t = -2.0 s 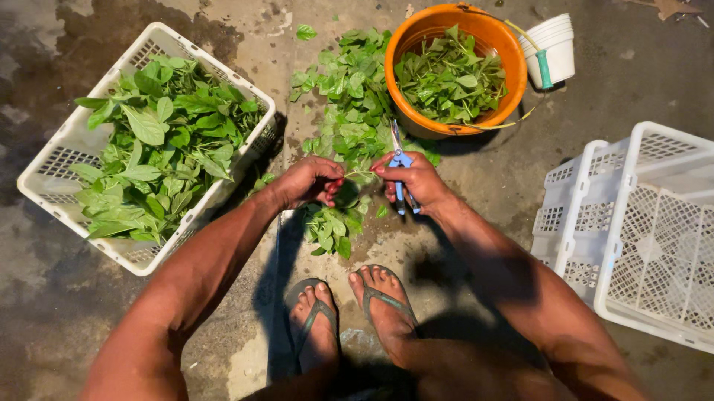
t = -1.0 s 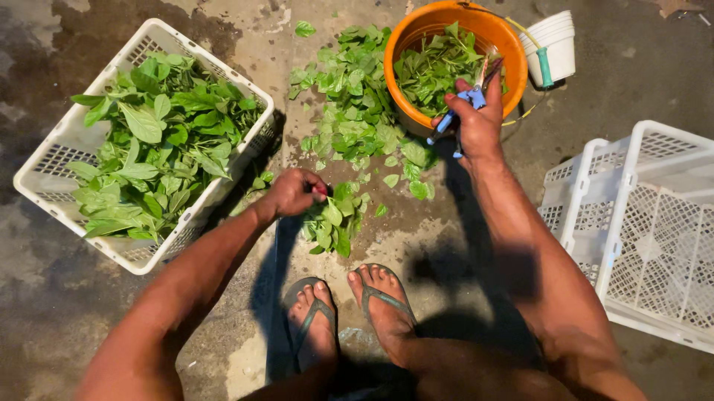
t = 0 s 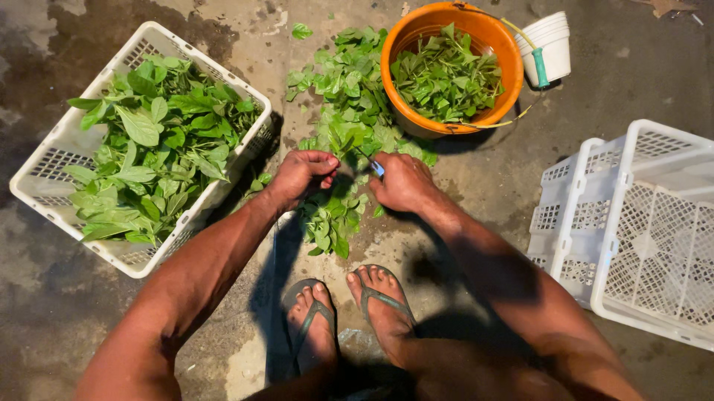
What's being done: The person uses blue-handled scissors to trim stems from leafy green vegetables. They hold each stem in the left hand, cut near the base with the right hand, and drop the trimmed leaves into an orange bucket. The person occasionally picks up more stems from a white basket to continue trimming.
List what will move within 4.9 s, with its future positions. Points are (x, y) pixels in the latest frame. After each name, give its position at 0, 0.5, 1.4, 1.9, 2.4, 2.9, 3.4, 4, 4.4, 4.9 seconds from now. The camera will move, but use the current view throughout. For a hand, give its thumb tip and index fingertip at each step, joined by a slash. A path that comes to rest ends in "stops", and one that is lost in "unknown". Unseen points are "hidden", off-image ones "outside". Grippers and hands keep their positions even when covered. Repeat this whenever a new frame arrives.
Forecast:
blue-handled scissors: (376, 167) (381, 182) (387, 169) (391, 169) (399, 163) (364, 179) (389, 165) (455, 120) (393, 169) (383, 184)
leafy green sprig: (355, 156) (351, 158) (357, 162) (356, 170) (355, 155) (353, 144) (358, 152) hidden hidden hidden
leafy green sprig: hidden hidden hidden hidden hidden hidden hidden hidden (350, 208) (351, 161)
left hand: (333, 163)/(337, 164) (331, 162)/(332, 162) (337, 163)/(335, 168) (338, 170)/(339, 174) (339, 158)/(338, 158) (338, 150)/(337, 145) (341, 155)/(341, 150) (343, 186)/(344, 181) (342, 206)/(341, 204) (329, 163)/(335, 165)
right hand: (374, 183)/(375, 167) (373, 195)/(376, 185) (390, 180)/(391, 167) (391, 181)/(389, 167) (396, 175)/(398, 166) (345, 191)/(352, 176) (368, 170)/(372, 159) (433, 105)/(440, 101) (370, 172)/(374, 165) (369, 191)/(368, 180)

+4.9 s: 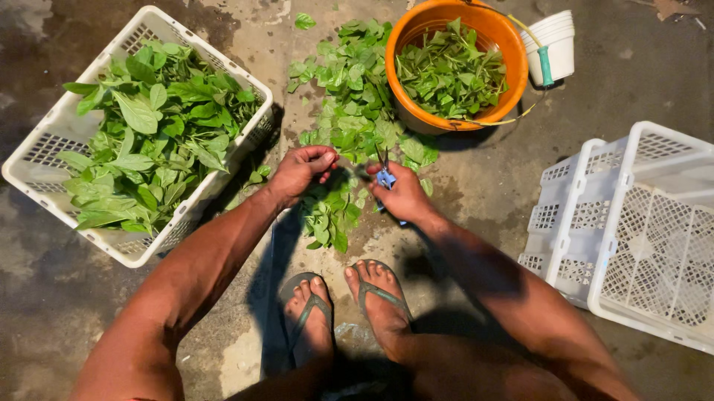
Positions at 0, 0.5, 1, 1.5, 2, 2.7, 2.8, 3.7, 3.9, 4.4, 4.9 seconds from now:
blue-handled scissors: (385, 178) (379, 169) (385, 171) (388, 168) (387, 171) (396, 152) (410, 138) (398, 185) (387, 185) (380, 169) (377, 159)
leafy green sprig: (354, 154) (356, 159) (357, 166) (358, 167) (355, 166) (361, 161) (380, 145) hidden hidden hidden hidden
leafy green sprig: hidden hidden hidden hidden hidden hidden hidden (363, 145) (353, 125) (357, 122) (356, 133)
left hand: (331, 155)/(337, 158) (334, 157)/(340, 162) (337, 165)/(341, 170) (338, 170)/(340, 178) (337, 174)/(341, 181) (342, 165)/(348, 174) (341, 166)/(347, 173) (326, 155)/(330, 150) (326, 142)/(331, 141) (328, 138)/(334, 142) (337, 145)/(338, 150)
right hand: (371, 185)/(370, 173) (369, 179)/(368, 164) (388, 188)/(377, 165) (392, 182)/(376, 160) (386, 179)/(376, 161) (374, 161)/(375, 159) (388, 142)/(388, 140) (388, 190)/(387, 180) (379, 193)/(378, 178) (376, 181)/(376, 162) (371, 167)/(376, 148)

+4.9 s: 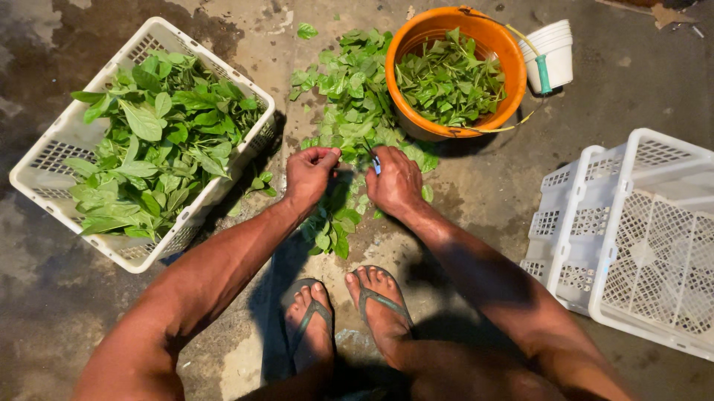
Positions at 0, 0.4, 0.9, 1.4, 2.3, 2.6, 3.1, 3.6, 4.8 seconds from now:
blue-handled scissors: (376, 164) (378, 167) (391, 166) (378, 159) (384, 162) (391, 141) (391, 143) (451, 105) (398, 159)
leafy green sprig: (355, 138) (358, 138) (361, 131) (355, 138) (352, 148) (358, 153) (361, 155) hidden hidden
left hand: (337, 150)/(338, 155) (338, 152)/(340, 157) (333, 149)/(336, 150) (332, 150)/(332, 148) (327, 152)/(334, 155) (341, 162)/(346, 167) (345, 163)/(349, 169) (321, 192)/(319, 186) (331, 150)/(333, 145)
right hand: (370, 171)/(374, 153) (370, 170)/(376, 157) (373, 167)/(383, 161) (361, 176)/(372, 156) (371, 174)/(372, 154) (366, 150)/(366, 135) (369, 154)/(367, 149) (432, 93)/(432, 91) (391, 162)/(384, 156)

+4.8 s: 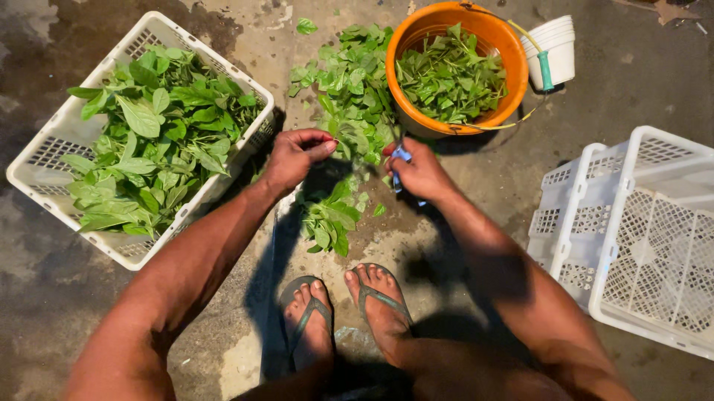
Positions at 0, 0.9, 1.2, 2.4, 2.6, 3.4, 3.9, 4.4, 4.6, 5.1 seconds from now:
blue-handled scissors: (399, 156) (409, 142) (394, 172) (402, 164) (394, 171) (389, 169) (419, 137) (431, 145) (415, 157) (409, 165)
leafy green sprig: (353, 138) (358, 144) (357, 145) (363, 155) (365, 162) (366, 169) (394, 151) hidden hidden hidden
leafy green sprig: hidden hidden hidden hidden hidden hidden hidden (334, 207) (337, 200) (341, 185)
left hand: (332, 147)/(334, 143) (341, 156)/(341, 150) (329, 154)/(337, 145) (344, 168)/(344, 164) (346, 173)/(347, 167) (348, 175)/(349, 169) (342, 174)/(342, 168) (304, 193)/(308, 194) (312, 195)/(320, 186) (321, 174)/(320, 171)
right hand: (392, 159)/(385, 153) (390, 136)/(388, 133) (384, 184)/(381, 171) (409, 181)/(398, 159) (405, 188)/(385, 169) (397, 180)/(388, 171) (397, 137)/(400, 137) (412, 133)/(409, 132) (395, 151)/(393, 150) (390, 163)/(390, 162)

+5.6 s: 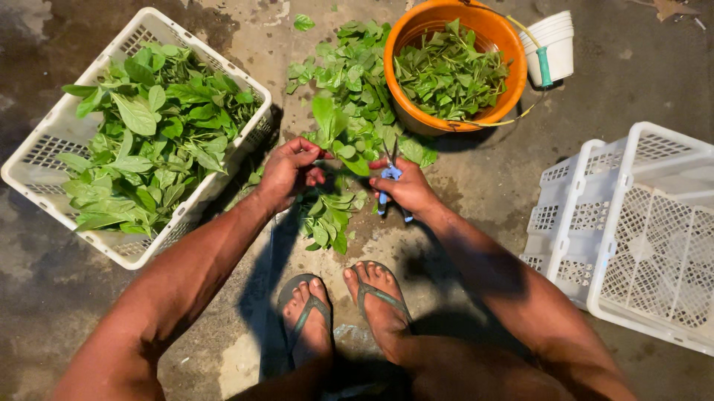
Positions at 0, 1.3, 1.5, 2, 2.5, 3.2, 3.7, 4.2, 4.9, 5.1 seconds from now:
blue-handled scissors: (390, 174) (377, 184) (395, 150) (388, 153) (399, 155) (409, 160) (401, 164) (381, 170) (371, 171) (374, 161)
leafy green sprig: (337, 143) (334, 116) (345, 121) (359, 135) (364, 142) (364, 145) (359, 146) (362, 150) (356, 139) (360, 138)
left hand: (315, 150)/(317, 152) (322, 132)/(322, 134) (328, 139)/(328, 139) (340, 147)/(340, 145) (343, 150)/(343, 151) (337, 146)/(336, 149) (335, 144)/(333, 146) (342, 150)/(339, 153) (338, 135)/(339, 133) (342, 140)/(343, 138)
right hand: (373, 182)/(371, 168) (374, 195)/(373, 179) (391, 162)/(389, 145) (382, 162)/(385, 149) (391, 163)/(395, 154) (404, 169)/(412, 157) (389, 168)/(402, 166) (374, 180)/(377, 164) (362, 176)/(359, 174) (363, 165)/(359, 168)

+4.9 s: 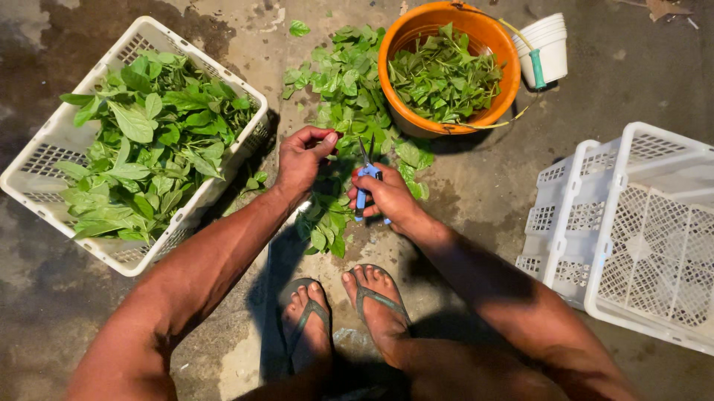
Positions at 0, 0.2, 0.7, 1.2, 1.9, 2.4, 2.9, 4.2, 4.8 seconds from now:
blue-handled scissors: (367, 173) (370, 162) (361, 178) (368, 168) (367, 171) (372, 169) (388, 160) (444, 134) (391, 177)
left hand: (334, 137)/(335, 135) (338, 142)/(339, 139) (339, 140)/(336, 141) (343, 145)/(339, 146) (342, 146)/(336, 148) (343, 149)/(338, 150) (337, 151)/(340, 145) (313, 176)/(309, 167) (329, 187)/(332, 172)
right hand: (358, 177)/(355, 176) (359, 167)/(355, 170) (350, 181)/(357, 181) (356, 171)/(363, 169) (358, 175)/(366, 164) (362, 170)/(373, 172) (379, 171)/(386, 161) (420, 122)/(425, 120) (370, 181)/(373, 175)

